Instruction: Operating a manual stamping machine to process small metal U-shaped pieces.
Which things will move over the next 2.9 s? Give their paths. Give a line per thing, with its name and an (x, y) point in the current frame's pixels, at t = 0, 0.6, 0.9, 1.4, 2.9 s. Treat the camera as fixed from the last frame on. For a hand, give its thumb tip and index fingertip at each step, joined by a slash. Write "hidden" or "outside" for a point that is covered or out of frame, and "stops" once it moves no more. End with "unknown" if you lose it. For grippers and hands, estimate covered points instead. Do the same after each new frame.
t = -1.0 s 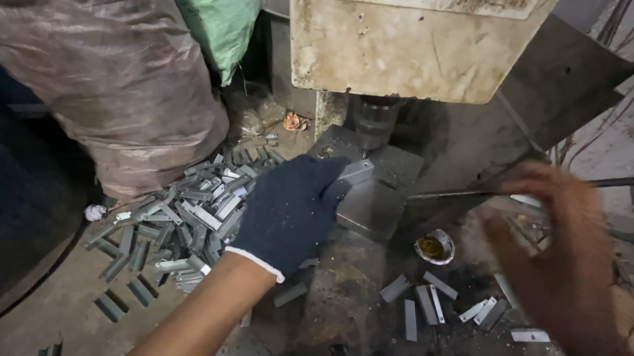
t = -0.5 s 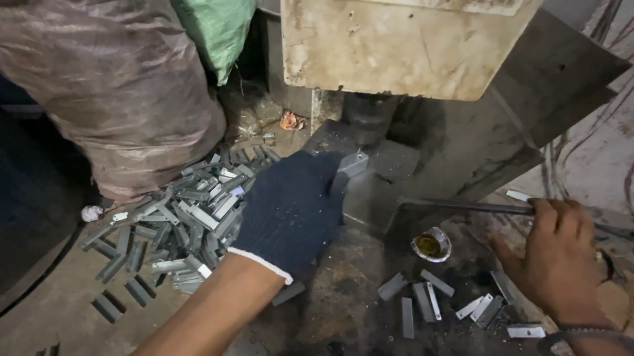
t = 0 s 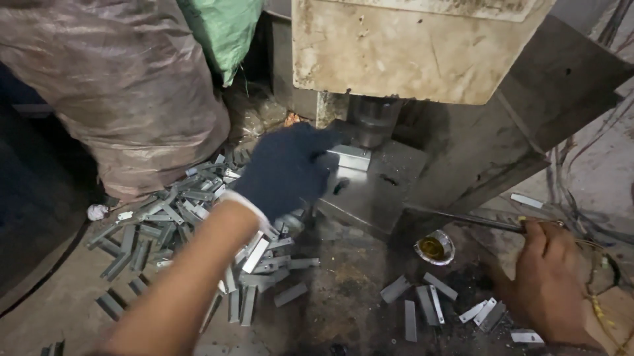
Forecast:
small metal U-shaped piece: (350, 157) (348, 154) (348, 153) (350, 157) (359, 172)
long metal machine lever: (480, 221) (463, 236) (451, 242) (501, 218) (504, 198)
left hand: (331, 162)/(333, 142) (338, 156)/(333, 134) (335, 156)/(332, 132) (338, 161)/(345, 136) (355, 187)/(344, 186)
right hand: (485, 264)/(532, 219) (461, 285)/(493, 240) (446, 291)/(473, 244) (522, 250)/(545, 221) (532, 230)/(572, 185)

